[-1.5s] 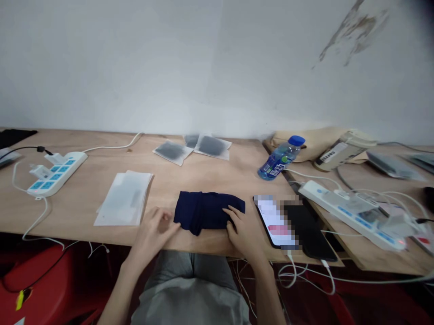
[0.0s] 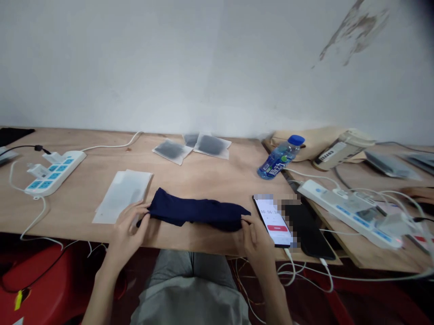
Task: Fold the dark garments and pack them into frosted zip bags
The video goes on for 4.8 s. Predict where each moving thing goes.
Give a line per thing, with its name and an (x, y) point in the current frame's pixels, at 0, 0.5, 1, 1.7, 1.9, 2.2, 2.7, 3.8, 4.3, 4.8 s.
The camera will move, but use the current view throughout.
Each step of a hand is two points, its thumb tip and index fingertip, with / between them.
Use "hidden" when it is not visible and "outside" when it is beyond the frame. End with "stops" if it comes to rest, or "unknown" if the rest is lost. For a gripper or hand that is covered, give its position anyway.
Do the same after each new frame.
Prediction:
navy garment: (198, 211) (195, 201) (194, 200) (195, 198) (195, 200) (193, 201) (230, 191) stops
frosted zip bag: (172, 151) (172, 151) (172, 151) (172, 151) (172, 151) (172, 151) (172, 151) (196, 165) (202, 196) (204, 196)
left hand: (147, 215)/(149, 212) (173, 171)/(171, 162) (180, 216)/(176, 199) (166, 168)/(167, 166) (160, 172)/(159, 170) (177, 181)/(179, 172) (181, 161)/(179, 163) (205, 179)/(201, 180) (172, 215)/(174, 217) (175, 205)/(174, 211)
right hand: (244, 222)/(240, 216) (230, 177)/(229, 174) (220, 196)/(217, 190) (234, 173)/(231, 173) (235, 180)/(233, 175) (226, 183)/(226, 175) (224, 185)/(226, 177) (230, 181)/(225, 181) (229, 207)/(229, 203) (181, 211)/(178, 212)

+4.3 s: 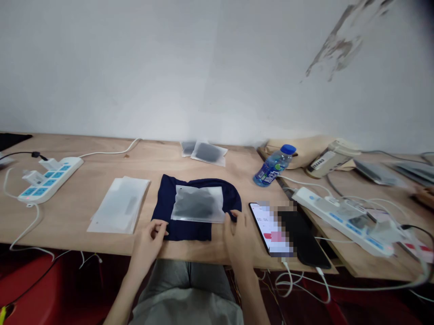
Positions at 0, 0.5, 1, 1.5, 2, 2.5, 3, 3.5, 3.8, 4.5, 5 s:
black garment: hidden hidden hidden hidden hidden hidden hidden (185, 218) (203, 208) (201, 200) (198, 201)
frosted zip bag: (198, 203) (200, 203) (201, 202) (198, 201) (201, 205) (197, 207) (193, 206) (186, 217) (176, 205) (91, 210) (91, 210)
left hand: (168, 223)/(170, 224) (171, 213)/(171, 219) (173, 213)/(173, 220) (173, 213)/(172, 221) (187, 192)/(189, 195) (194, 187)/(192, 191) (178, 188)/(179, 194) (170, 199)/(172, 205) (156, 194)/(158, 198) (172, 207)/(172, 199) (160, 173)/(160, 171)
right hand: (224, 215)/(225, 211) (178, 219)/(174, 219) (182, 218)/(180, 220) (228, 210)/(227, 208) (215, 223)/(213, 222) (214, 218)/(213, 215) (218, 213)/(217, 211) (199, 220)/(201, 221) (203, 212)/(209, 219) (218, 209)/(220, 217) (236, 211)/(237, 221)

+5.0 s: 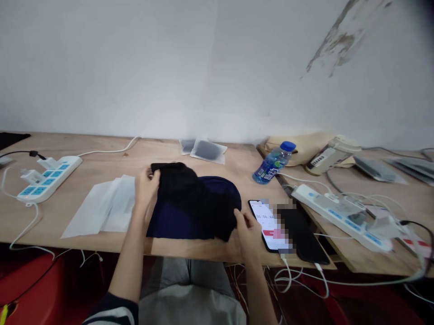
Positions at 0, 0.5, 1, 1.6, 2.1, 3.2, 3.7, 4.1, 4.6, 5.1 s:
black garment: (197, 199) (192, 216) (192, 199) (197, 207) stops
frosted zip bag: (208, 151) (208, 151) (208, 151) (208, 151) (208, 151) (208, 149) (196, 191) (195, 202) stops
left hand: (159, 171)/(159, 170) (159, 196)/(161, 193) (150, 182)/(149, 182) (164, 170)/(163, 170) (183, 206)/(181, 190) (184, 205)/(182, 189) (162, 209)/(168, 215) (168, 224)/(168, 231) (174, 217)/(173, 223) (174, 215)/(173, 221)
right hand: (236, 208)/(236, 218) (224, 200)/(222, 196) (238, 191)/(240, 189) (231, 173)/(231, 171) (215, 208)/(216, 197) (217, 150)/(216, 153) (224, 189)/(224, 190) (197, 232)/(194, 228) (177, 224)/(174, 219) (187, 219)/(184, 213)

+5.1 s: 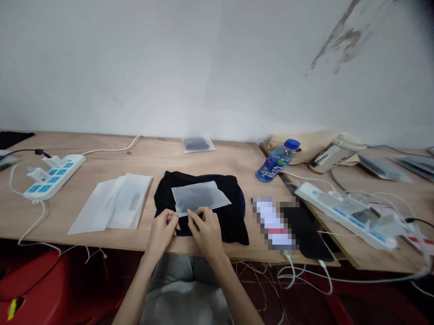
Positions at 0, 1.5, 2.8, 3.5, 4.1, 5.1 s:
navy garment: hidden hidden hidden (194, 207) (201, 208) (207, 207)
frosted zip bag: (199, 198) (197, 201) (201, 200) (194, 205) (131, 199) (114, 203)
left hand: (179, 213)/(177, 219) (175, 217)/(174, 223) (189, 181)/(186, 191) (178, 192)/(178, 197) (117, 188)/(114, 190) (209, 224)/(207, 209)
right hand: (192, 216)/(188, 211) (229, 209)/(227, 203) (219, 206)/(222, 207) (204, 207)/(208, 213) (209, 206)/(221, 216) unknown

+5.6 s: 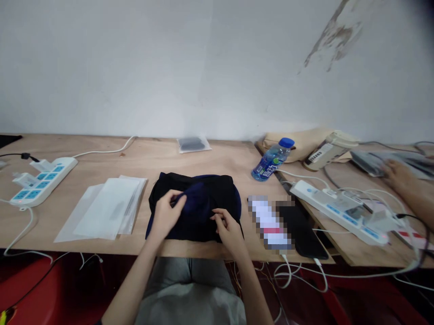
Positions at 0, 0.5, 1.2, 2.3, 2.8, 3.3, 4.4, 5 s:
navy garment: (196, 204) (185, 200) (197, 202) (200, 196) (192, 205) (194, 195) stops
left hand: (184, 197)/(184, 196) (176, 206)/(174, 194) (151, 195)/(146, 188) (135, 168)/(131, 164) (165, 168)/(160, 161) (171, 234)/(174, 223) (180, 211)/(178, 194) (177, 211)/(178, 192)
right hand: (217, 214)/(213, 211) (204, 209)/(206, 213) (245, 207)/(244, 208) (267, 183)/(268, 180) (235, 172)/(235, 170) (214, 228)/(213, 223) (205, 215)/(208, 202) (194, 153)/(192, 152)

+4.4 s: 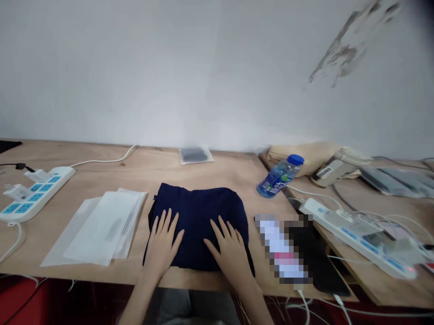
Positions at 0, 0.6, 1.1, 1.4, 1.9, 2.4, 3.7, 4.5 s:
folded navy garment: hidden hidden hidden hidden hidden hidden (193, 222) (217, 215)
frosted zip bag: (196, 155) (196, 155) (194, 154) (185, 176) (204, 233) (194, 240) (179, 223) (109, 210)
left hand: (181, 231)/(179, 212) (178, 230)/(179, 209) (178, 229)/(179, 210) (168, 228)/(166, 211) (169, 239)/(172, 229) (161, 239)/(162, 234) (153, 231)/(148, 213) (88, 211)/(81, 210)
right hand: (208, 237)/(211, 221) (195, 165)/(194, 164) (197, 149)/(195, 148) (211, 172)/(203, 166) (189, 242)/(184, 228) (203, 236)/(197, 231) (201, 233)/(198, 230) (211, 229)/(213, 221)

